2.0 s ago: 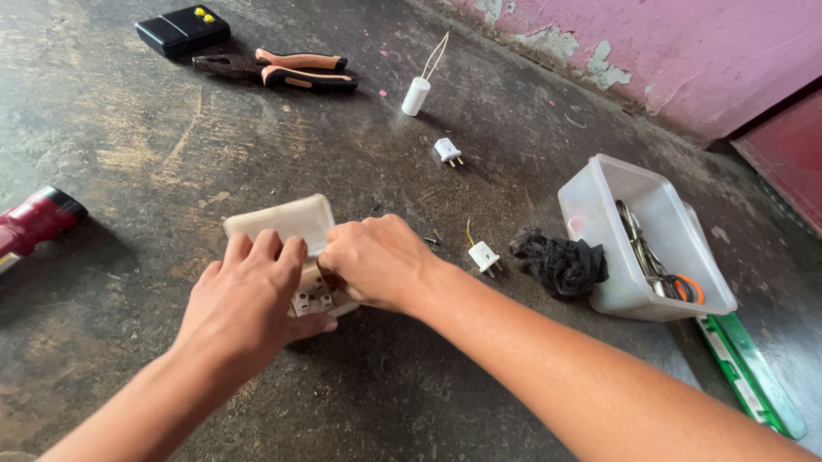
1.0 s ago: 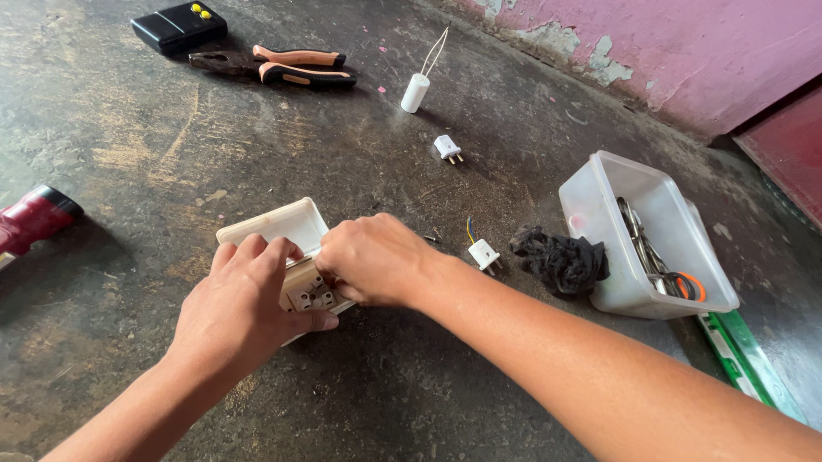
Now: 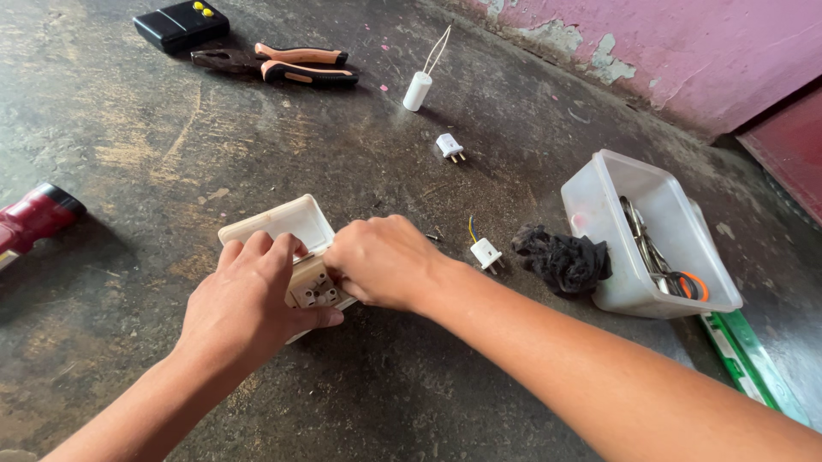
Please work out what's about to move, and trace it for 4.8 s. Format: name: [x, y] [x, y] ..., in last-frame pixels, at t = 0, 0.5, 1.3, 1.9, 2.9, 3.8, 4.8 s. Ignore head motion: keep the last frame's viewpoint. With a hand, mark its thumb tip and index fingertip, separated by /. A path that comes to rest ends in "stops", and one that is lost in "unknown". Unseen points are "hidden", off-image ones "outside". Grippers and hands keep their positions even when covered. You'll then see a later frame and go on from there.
right hand: [342, 281]/[343, 271] [353, 292]/[358, 270] [345, 272]/[343, 268] [340, 273]/[358, 263] [351, 271]/[356, 260] [340, 277]/[359, 259] [344, 274]/[352, 263]

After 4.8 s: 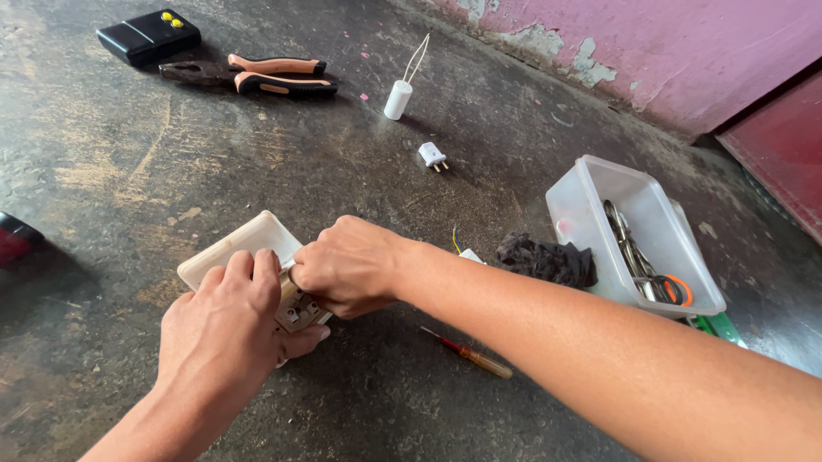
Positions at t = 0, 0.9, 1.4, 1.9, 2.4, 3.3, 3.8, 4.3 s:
right hand: [324, 292]/[331, 280] [319, 293]/[286, 261] [328, 296]/[326, 283] [320, 290]/[328, 276] [333, 290]/[328, 279] [361, 292]/[328, 292] [346, 288]/[317, 290] [339, 277]/[312, 280]

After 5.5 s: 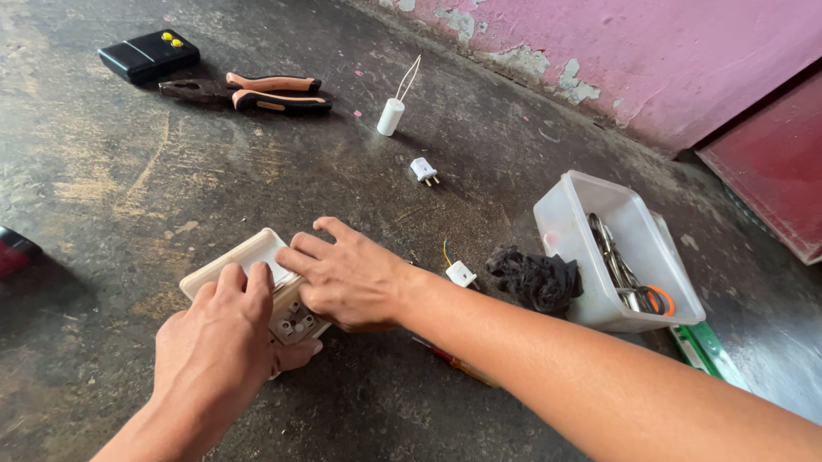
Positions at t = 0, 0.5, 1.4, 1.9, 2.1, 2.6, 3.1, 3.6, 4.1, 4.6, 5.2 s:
cream hinged plastic box with socket: [259, 293] [261, 295] [252, 345] [268, 418] [285, 420] [298, 414] [301, 421] [317, 417] [328, 374] [302, 314] [300, 324]
left hand: [316, 351]/[258, 288] [314, 352]/[263, 282] [304, 365]/[230, 338] [277, 347]/[235, 324] [262, 359]/[256, 363] [250, 366]/[243, 355] [247, 364]/[256, 334] [239, 374]/[263, 334] [302, 422]/[300, 295] [294, 368]/[275, 260] [291, 372]/[267, 265]
right hand: [319, 302]/[331, 291] [311, 300]/[321, 292] [311, 320]/[321, 292] [305, 345]/[286, 315] [307, 343]/[283, 315] [304, 387]/[322, 367] [282, 385]/[307, 367] [282, 414]/[292, 396] [253, 410]/[285, 387] [272, 330]/[286, 314] [259, 329]/[281, 324]

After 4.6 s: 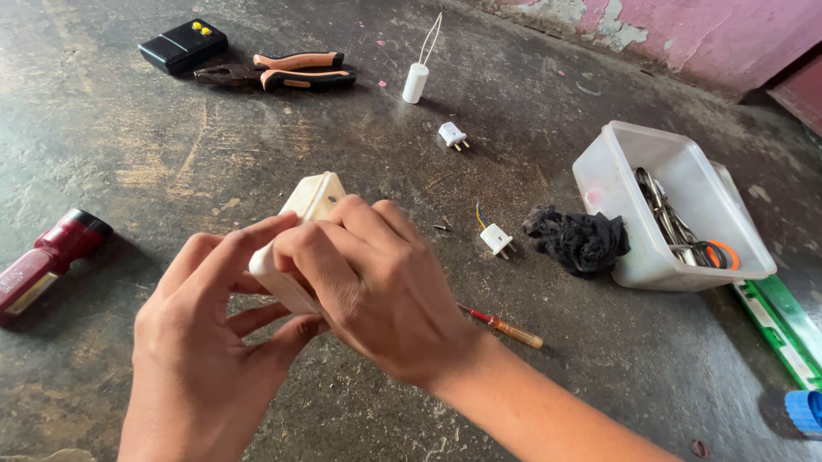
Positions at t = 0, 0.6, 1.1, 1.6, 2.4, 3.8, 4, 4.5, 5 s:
cream hinged plastic box with socket: [315, 263] [311, 275] [190, 279] [139, 321] [277, 281] [313, 270] stops
left hand: [317, 319]/[291, 218] [315, 322]/[287, 224] [268, 314]/[214, 215] [191, 330]/[196, 235] [214, 304]/[207, 269] [407, 306]/[404, 230] [375, 292]/[370, 259] [387, 254]/[393, 228] [345, 219]/[361, 194]
right hand: [291, 281]/[300, 263] [280, 281]/[301, 277] [229, 267]/[242, 246] [243, 259]/[248, 176] [373, 368]/[325, 360] [505, 262]/[463, 250] [490, 250]/[475, 243] [405, 255]/[407, 241] [407, 259]/[410, 259]

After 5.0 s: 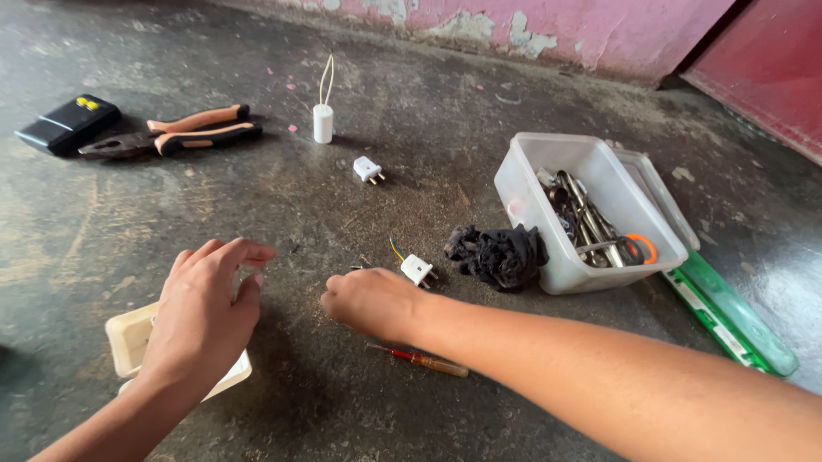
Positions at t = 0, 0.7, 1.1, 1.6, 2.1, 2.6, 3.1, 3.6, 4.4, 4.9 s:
cream hinged plastic box with socket: [173, 357] [173, 357] [173, 357] [173, 357] [173, 357] [129, 334] [125, 402] [144, 382] [268, 393] [251, 385]
small metal screw: [357, 267] [357, 267] [357, 267] [357, 267] [350, 277] [307, 252] [291, 284] [314, 252] [394, 138] [386, 218]
left hand: [249, 283]/[264, 255] [214, 305]/[212, 282] [233, 290]/[232, 272] [159, 281]/[161, 258] [178, 304]/[161, 284] [162, 306]/[207, 278] [127, 322]/[189, 281] [113, 312]/[171, 285] [120, 284]/[210, 274] [39, 285]/[203, 253]
right hand: [337, 305]/[340, 304] [356, 307]/[353, 305] [353, 304]/[338, 306] [363, 268]/[364, 260] [353, 279]/[361, 274] [311, 255]/[307, 260] [297, 286]/[283, 307] [316, 254]/[304, 280] [378, 154]/[369, 167] [398, 272]/[393, 235]

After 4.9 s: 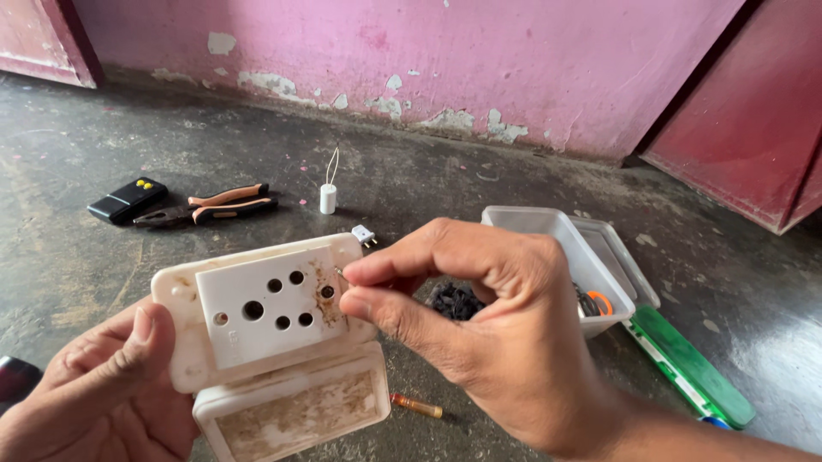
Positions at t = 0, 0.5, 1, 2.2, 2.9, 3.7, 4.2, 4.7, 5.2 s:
cream hinged plastic box with socket: [276, 349] [296, 345] [279, 337] [298, 349] [296, 344] [267, 320] [264, 314] [254, 309] [239, 307]
small metal screw: [342, 273] [326, 289] [387, 242] [378, 250] [368, 254] [389, 222] [397, 214] [378, 220] [338, 242]
left hand: [139, 319]/[238, 300] [175, 308]/[232, 295] [150, 288]/[215, 273] [180, 307]/[229, 295] [188, 301]/[237, 292] [312, 438]/[323, 359] [306, 415]/[309, 336] [310, 407]/[341, 290] [163, 361]/[208, 237]
right hand: [360, 307]/[358, 285] [346, 323]/[348, 298] [404, 236]/[389, 244] [391, 235]/[364, 247] [383, 236]/[351, 262] [405, 213]/[358, 233] [415, 200]/[371, 221] [400, 204]/[339, 226] [352, 230]/[341, 248]

